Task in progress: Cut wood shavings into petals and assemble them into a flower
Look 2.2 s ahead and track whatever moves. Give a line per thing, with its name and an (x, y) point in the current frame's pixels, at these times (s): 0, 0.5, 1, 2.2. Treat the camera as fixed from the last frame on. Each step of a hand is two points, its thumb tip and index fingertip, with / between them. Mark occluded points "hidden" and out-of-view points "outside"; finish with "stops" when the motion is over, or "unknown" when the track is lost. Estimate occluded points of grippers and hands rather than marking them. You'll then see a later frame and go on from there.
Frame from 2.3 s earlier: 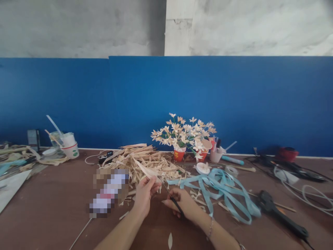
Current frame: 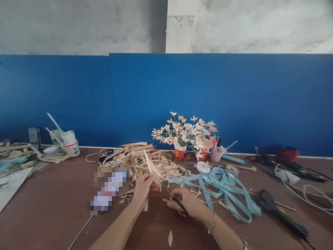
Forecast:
left hand: (157, 173)/(155, 180) (159, 175)/(156, 183) (159, 177)/(156, 187) (156, 173)/(153, 181)
right hand: (166, 205)/(172, 205) (170, 209)/(174, 208) (172, 210)/(176, 209) (170, 210)/(174, 208)

